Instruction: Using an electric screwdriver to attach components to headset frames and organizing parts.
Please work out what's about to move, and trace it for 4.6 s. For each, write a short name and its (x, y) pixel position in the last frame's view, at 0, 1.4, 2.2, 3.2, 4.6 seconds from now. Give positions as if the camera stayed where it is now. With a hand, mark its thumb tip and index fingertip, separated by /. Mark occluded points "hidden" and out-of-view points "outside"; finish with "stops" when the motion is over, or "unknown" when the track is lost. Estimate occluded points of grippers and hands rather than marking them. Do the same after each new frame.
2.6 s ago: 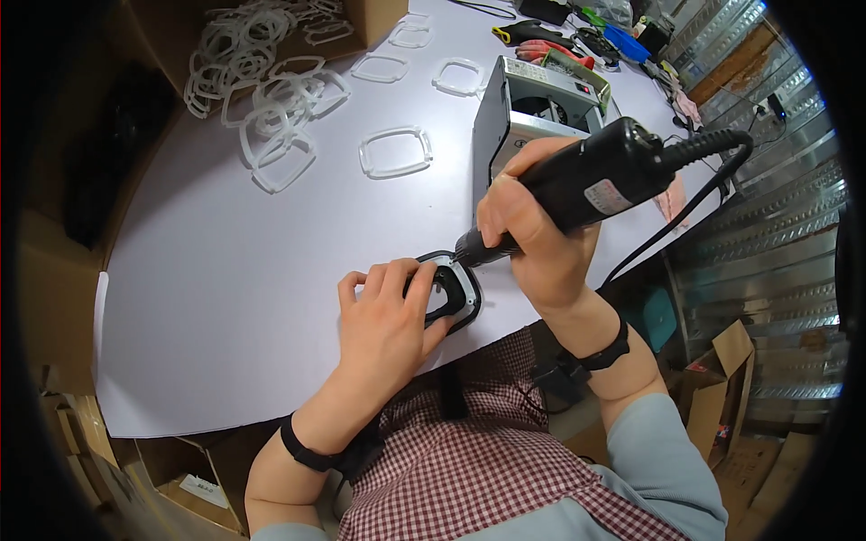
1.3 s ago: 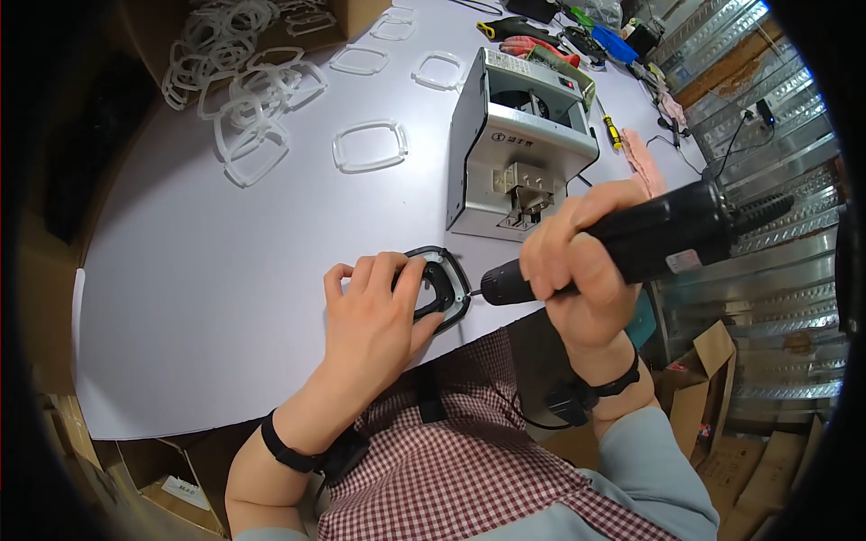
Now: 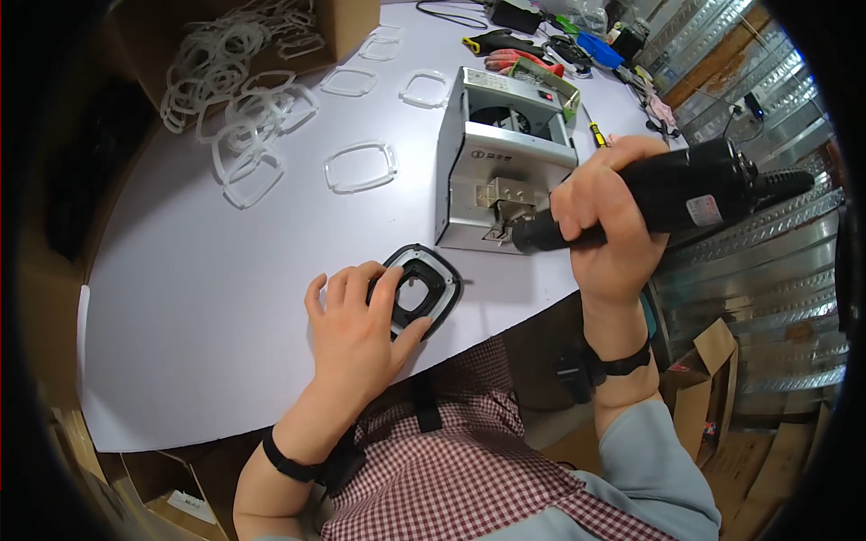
black electric screwdriver: (643, 197) (650, 206) (539, 195) (574, 231) (544, 195)
left hand: (411, 320)/(401, 279) (419, 323)/(405, 271) (422, 327)/(412, 274) (429, 316)/(433, 268) (427, 318)/(413, 265)
right hand: (589, 179)/(608, 159) (602, 185)/(622, 155) (475, 187)/(490, 167) (595, 213)/(577, 181) (482, 181)/(503, 153)

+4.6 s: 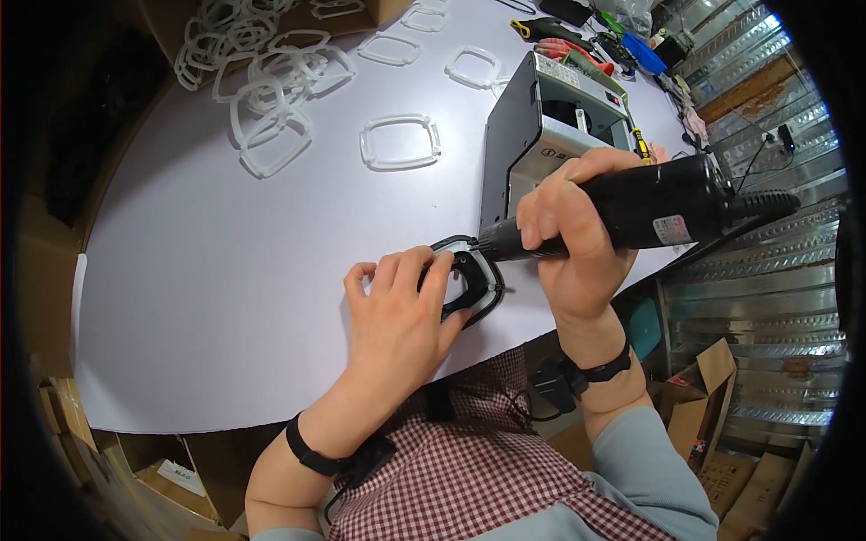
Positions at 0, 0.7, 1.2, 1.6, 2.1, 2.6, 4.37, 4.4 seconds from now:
black electric screwdriver: (616, 210) (535, 173) (669, 210) (640, 190) stops
black frame with white insert: (459, 281) (461, 277) (440, 393) hidden hidden hidden hidden hidden
bunch of black plastic frames: hidden hidden (89, 103) (89, 103) (89, 103) (129, 94) (175, 202) (168, 207)
translucent white plastic ring: (276, 145) (276, 145) (276, 145) (276, 145) (276, 145) (276, 145) (324, 171) (324, 175)
left hand: (456, 315)/(448, 258) (454, 306)/(450, 249) (431, 417)/(432, 388) (360, 447)/(362, 404) (80, 143)/(68, 137) (108, 53)/(96, 67) (214, 271)/(191, 208) (230, 297)/(205, 230)
right hand: (560, 185)/(582, 157) (468, 182)/(491, 173) (684, 171)/(674, 159) (688, 188)/(697, 173) (274, 276)/(239, 235) (286, 249)/(269, 214) (327, 210)/(324, 196) (329, 220)/(327, 205)

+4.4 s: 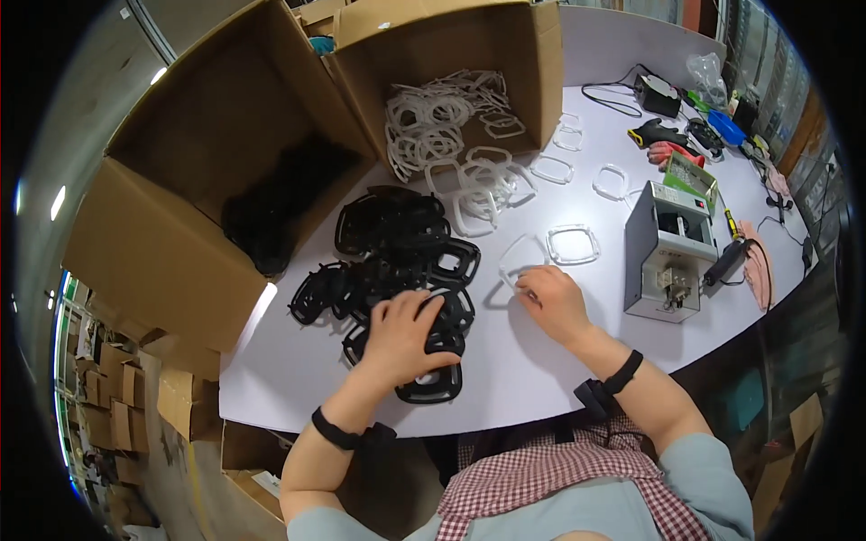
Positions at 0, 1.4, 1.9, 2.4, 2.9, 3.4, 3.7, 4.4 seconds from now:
bunch of black plastic frames: (388, 268) (416, 233) (416, 233) (416, 233) (416, 233) (416, 233) (416, 233) hidden
black plastic frame: (441, 315) (549, 329) (549, 329) (549, 329) (549, 329) (549, 329) (549, 329) hidden
black plastic frame: hidden hidden hidden hidden hidden (532, 445) (462, 443) (411, 445)
black plastic frame: hidden hidden hidden hidden hidden (534, 447) (464, 443) (412, 444)
black plastic frame: (428, 376) (367, 348) (367, 348) hidden hidden hidden hidden hidden
translucent white plastic ring: (524, 264) (605, 305) (600, 311) (600, 311) hidden hidden hidden hidden
left hand: (444, 340)/(428, 291) (500, 293)/(487, 264) (491, 442)/(485, 433) (527, 465)/(518, 457) (513, 440)/(497, 435) (531, 460)/(522, 454) (468, 457)/(459, 455) (412, 446)/(408, 447)
right hand: (522, 295)/(522, 285) (603, 326)/(599, 313) (612, 352)/(608, 343) (535, 387)/(528, 371) (536, 365)/(536, 347) (534, 448)/(531, 440) (525, 446)/(526, 437) (544, 429)/(544, 421)

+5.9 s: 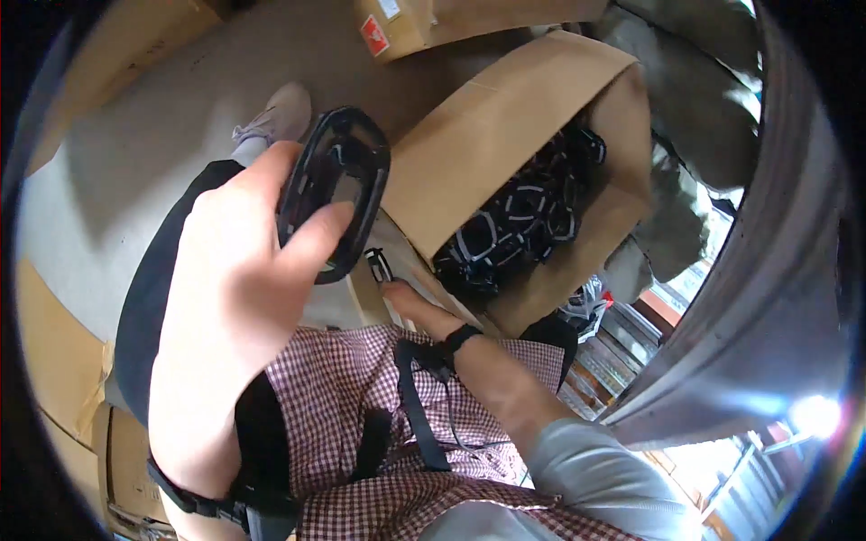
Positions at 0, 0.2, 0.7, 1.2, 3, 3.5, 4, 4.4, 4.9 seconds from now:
black frame with white insert: (382, 270) (402, 275) (544, 255) hidden hidden hidden hidden hidden hidden
black plastic frame: (333, 193) (364, 191) (370, 179) (396, 211) (374, 317) (380, 319) (402, 242) (391, 247) (340, 230)
black plastic frame: (338, 197) (369, 195) (374, 184) (399, 215) hidden hidden (407, 246) (396, 250) (343, 234)
left hand: (338, 209)/(323, 168) (359, 206)/(333, 182) (365, 190)/(336, 155) (391, 228)/(370, 183) (415, 358)/(408, 350) (415, 359)/(409, 355) (389, 304)/(369, 292) (386, 267)/(358, 253) (356, 230)/(319, 215)
right hand: (384, 296)/(383, 296) (399, 297)/(394, 297) (538, 264)/(550, 248) (545, 260)/(560, 250) (594, 161)/(585, 161) (597, 214)/(589, 215) (555, 236)/(559, 228) (516, 242)/(532, 227) (502, 289)/(518, 276)

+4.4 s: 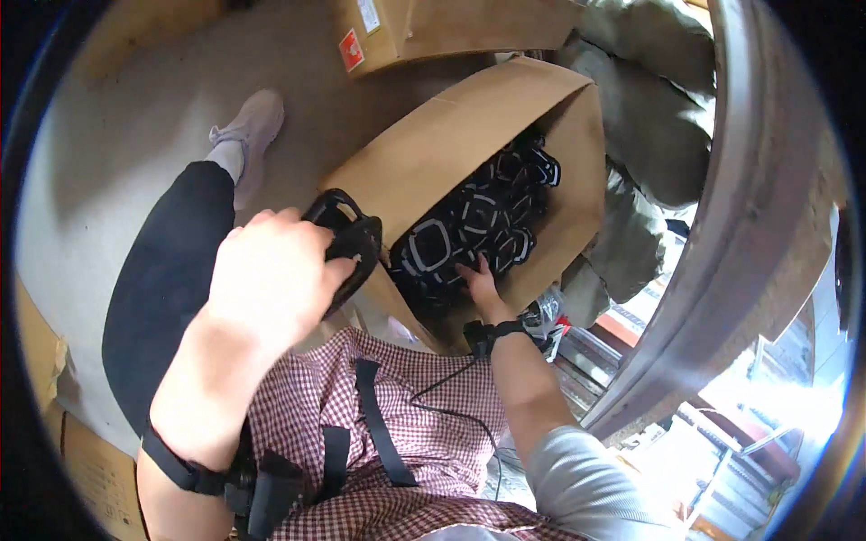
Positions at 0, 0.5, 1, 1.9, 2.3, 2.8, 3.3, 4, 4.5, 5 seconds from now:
black plastic frame: hidden (637, 378) (637, 378) (637, 378) (637, 378) (637, 378) (617, 401) (631, 407) (617, 435) (617, 435)
black plastic frame: (341, 250) (293, 242) (278, 265) (651, 355) (668, 348) (692, 352) (692, 352) (692, 352) (692, 352) (706, 337)
black plastic frame: (345, 254) (321, 267) (324, 304) (701, 379) (714, 401) (723, 427) stops
translucent white plastic ring: hidden hidden hidden (623, 397) (623, 397) (623, 397) (616, 419) (631, 407) (617, 435) (617, 435)
translucent white plastic ring: hidden hidden hidden (652, 341) (652, 341) (652, 341) (652, 341) (652, 341) (635, 348) (642, 362)
left hand: (336, 270)/(307, 259) (305, 238)/(269, 225) (266, 276)/(238, 262) (647, 381)/(627, 342) (654, 360)/(654, 300) (630, 371)/(669, 342) (574, 408)/(626, 359) (586, 415)/(632, 368) (615, 381)/(679, 313) (689, 343)/(688, 313)
right hand: (454, 265)/(469, 250) (444, 309)/(457, 296) (379, 316)/(379, 300) (471, 277)/(471, 250) (454, 339)/(459, 307) (559, 469)/(558, 450) (591, 424)/(601, 422) (595, 420)/(605, 412) (612, 355)/(616, 356) (617, 364)/(625, 363)

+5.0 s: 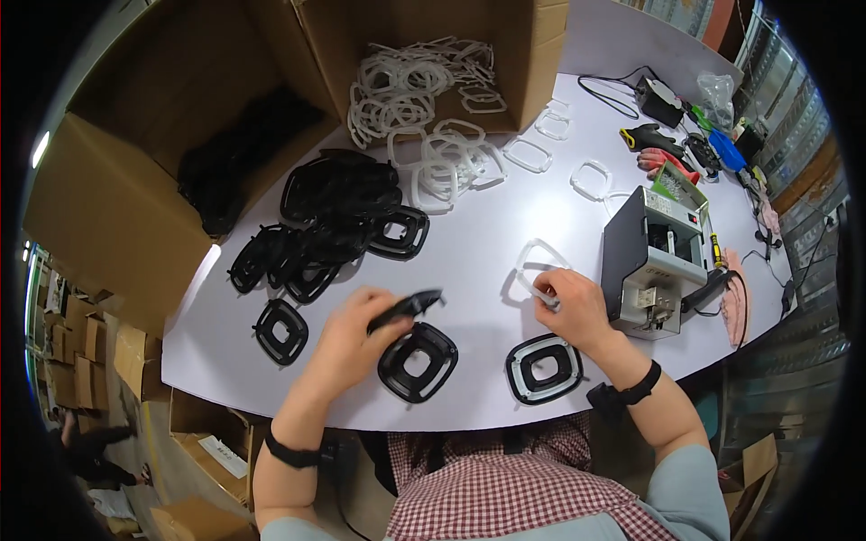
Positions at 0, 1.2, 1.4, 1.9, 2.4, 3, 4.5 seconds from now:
black plastic frame: (405, 310) (521, 314) (527, 314) (531, 302) stops
black plastic frame: (417, 362) (417, 362) (417, 362) (417, 362) (412, 366) (402, 339) (441, 364)
translucent white plastic ring: (543, 272) (522, 313) (527, 314) (533, 300) stops
translucent white plastic ring: (433, 187) (433, 187) (433, 187) (433, 187) (433, 187) (428, 263) (440, 365)
left hand: (411, 327)/(408, 305) (511, 341)/(505, 287) (512, 340)/(511, 291) (514, 336)/(507, 285) (429, 400)/(423, 338) (389, 366)/(350, 336) (432, 398)/(415, 344)
right hand: (541, 297)/(543, 287) (549, 340)/(544, 319) (548, 338)/(536, 310) (538, 373)/(528, 323) (466, 239)/(461, 218) (462, 248)/(464, 248) (474, 372)/(478, 361)

